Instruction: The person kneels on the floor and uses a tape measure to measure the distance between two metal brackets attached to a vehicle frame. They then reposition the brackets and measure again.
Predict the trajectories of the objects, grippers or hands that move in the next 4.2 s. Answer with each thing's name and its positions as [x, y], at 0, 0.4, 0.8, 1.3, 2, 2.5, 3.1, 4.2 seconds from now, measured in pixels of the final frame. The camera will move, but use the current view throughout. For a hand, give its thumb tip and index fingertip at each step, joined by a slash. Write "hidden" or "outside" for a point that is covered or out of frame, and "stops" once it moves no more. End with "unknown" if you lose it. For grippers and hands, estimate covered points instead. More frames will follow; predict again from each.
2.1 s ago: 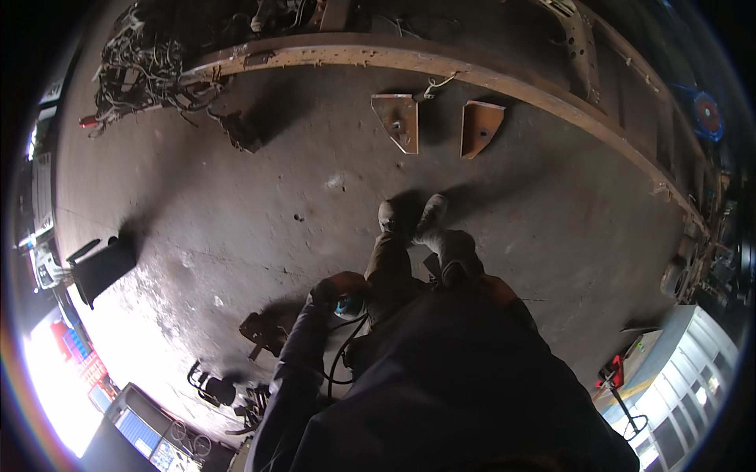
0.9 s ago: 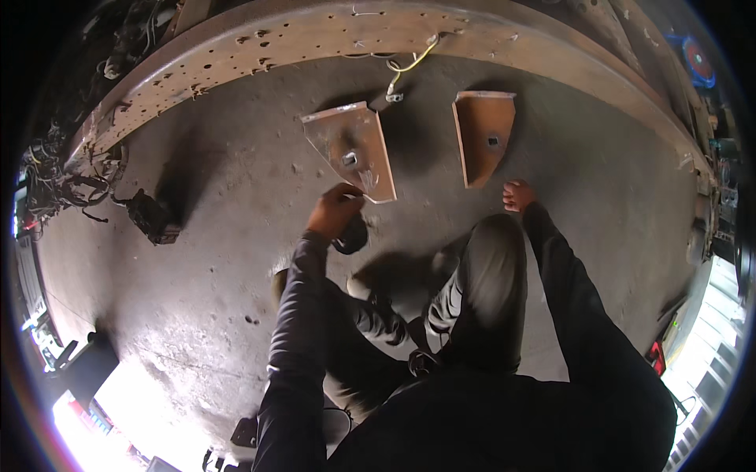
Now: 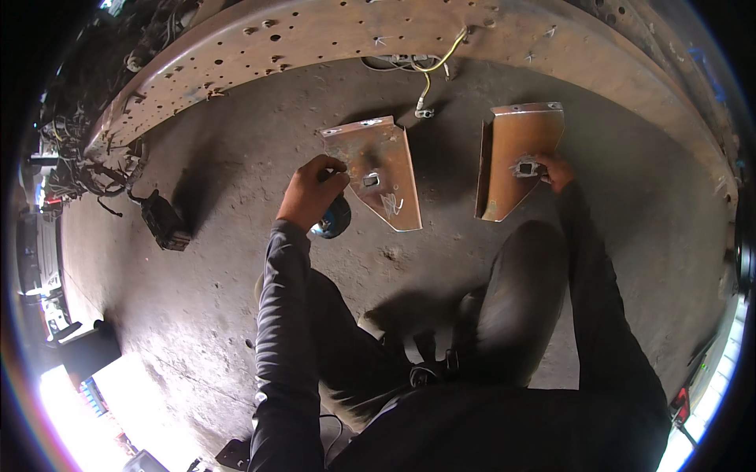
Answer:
rusty steel bracket with white scribble: [378, 169] [378, 169] [378, 169] [378, 170] [381, 165] [361, 156] [342, 168] [347, 171]
plain rusty steel bracket: [517, 157] [509, 154] [506, 153] [504, 155] [503, 155] [503, 154] [502, 154] [498, 159]
blue tape measure with yellow blade: [331, 217] [347, 195] [342, 188] [342, 195] [343, 183] [333, 177] [325, 183] [332, 186]
left hand: [343, 178]/[340, 170] [361, 158]/[358, 150] [349, 158]/[341, 151] [334, 182]/[337, 177] [350, 155]/[349, 159] [344, 149]/[346, 146] [334, 152]/[324, 149] [339, 158]/[331, 153]
right hand: [538, 154]/[538, 154] [518, 146]/[521, 149] [513, 139]/[517, 148] [509, 137]/[518, 147] [509, 136]/[517, 151] [508, 141]/[513, 151] [511, 141]/[515, 150] [503, 149]/[507, 156]

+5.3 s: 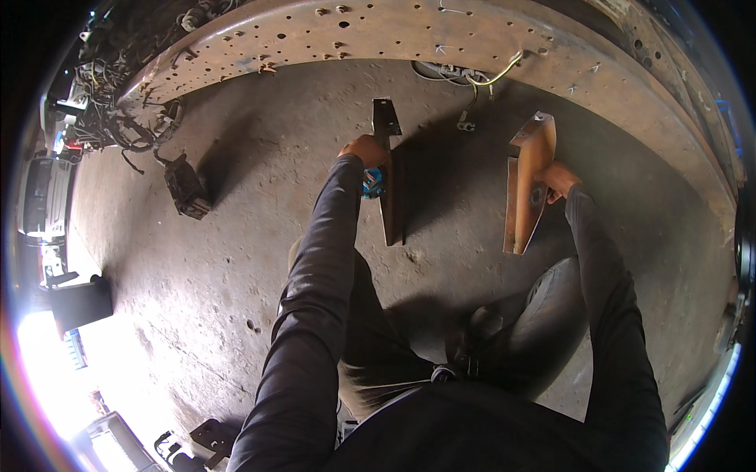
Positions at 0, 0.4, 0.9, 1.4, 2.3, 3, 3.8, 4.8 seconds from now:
rusty steel bracket with white scribble: [389, 171] [390, 170] [390, 170] [379, 170] [386, 170] [387, 170] [374, 171] [369, 185]
plain rusty steel bracket: [529, 181] [529, 181] [530, 180] [543, 187] [531, 182] [529, 181] [542, 186] [545, 196]
blue tape measure with yellow blade: [372, 183] [373, 182] [372, 181] [361, 181] [368, 181] [371, 183] [350, 184] [347, 197]
left hand: [387, 163]/[376, 152] [386, 160]/[376, 152] [386, 160]/[376, 152] [370, 160]/[362, 156] [378, 155]/[371, 152] [380, 152]/[373, 150] [358, 162]/[350, 160] [343, 188]/[339, 186]
right hand: [536, 174]/[538, 179] [536, 174]/[538, 180] [535, 175]/[538, 180] [558, 183]/[558, 184] [538, 173]/[540, 175] [538, 170]/[539, 175] [559, 179]/[559, 182] [566, 195]/[571, 202]

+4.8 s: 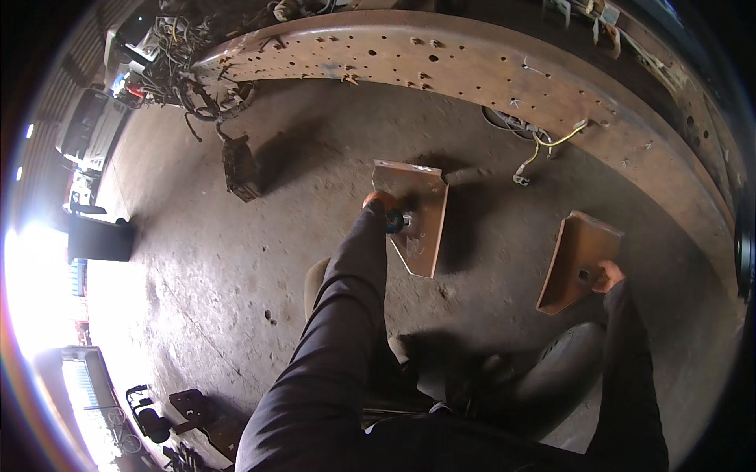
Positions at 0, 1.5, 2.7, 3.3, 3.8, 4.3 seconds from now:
rusty steel bracket with white scribble: [417, 215] [452, 214] stops
blue tape measure with yellow blade: [393, 221] [463, 210] [474, 196] [446, 118] [453, 95] [465, 90]
left hand: [392, 211]/[388, 208] [503, 192]/[501, 179] [505, 168]/[504, 164] [482, 87]/[465, 86] [480, 58]/[459, 52] [483, 50]/[467, 47]
right hand: [598, 263]/[601, 271] [644, 165]/[637, 162] [649, 147]/[651, 146] stops

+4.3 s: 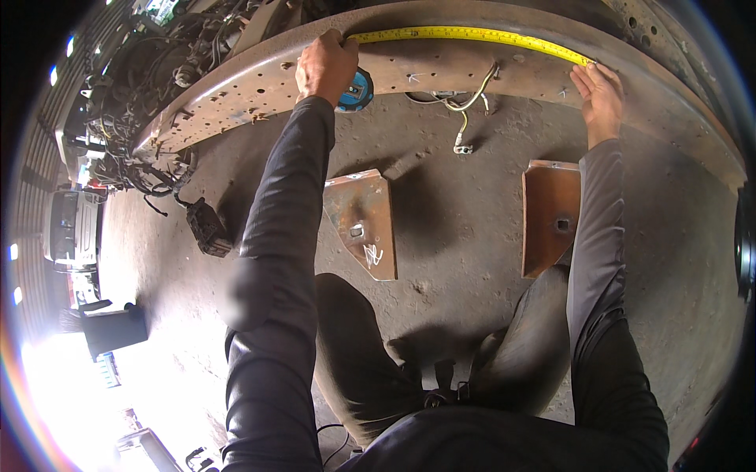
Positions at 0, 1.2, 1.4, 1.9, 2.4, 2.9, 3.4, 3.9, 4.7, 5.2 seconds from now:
blue tape measure with yellow blade: [354, 90] [353, 87] [351, 78] [338, 76] [356, 99] [371, 98] stops
left hand: [354, 41]/[342, 44] [353, 38]/[339, 38] [350, 31]/[334, 29] [345, 34]/[331, 31] [351, 52]/[341, 53] [363, 54]/[353, 53] stops

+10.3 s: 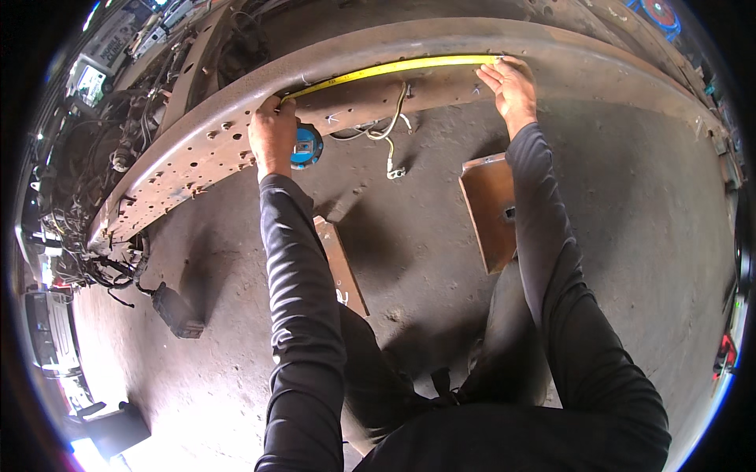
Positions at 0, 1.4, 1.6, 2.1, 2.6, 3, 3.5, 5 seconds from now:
plain rusty steel bracket: [490, 209] [490, 209] [490, 209] [490, 209] [497, 206] [498, 203] [480, 202] [472, 213]
blue tape measure with yellow blade: [305, 146] [311, 140] [310, 140] [301, 160] [289, 211] [306, 236] [304, 237] [293, 248]
left hand: [291, 100]/[287, 102] [297, 96]/[291, 96] [295, 96]/[290, 97] [311, 113]/[312, 118] [313, 160]/[313, 168] [334, 189]/[333, 195] [335, 201]/[333, 206] [320, 222]/[316, 220]
right hand: [497, 59]/[500, 58] [500, 55]/[500, 55] [502, 56]/[501, 56] [526, 103]/[523, 102] [519, 198]/[527, 197] [516, 184]/[523, 189] [490, 182]/[493, 182] [482, 153]/[481, 122]

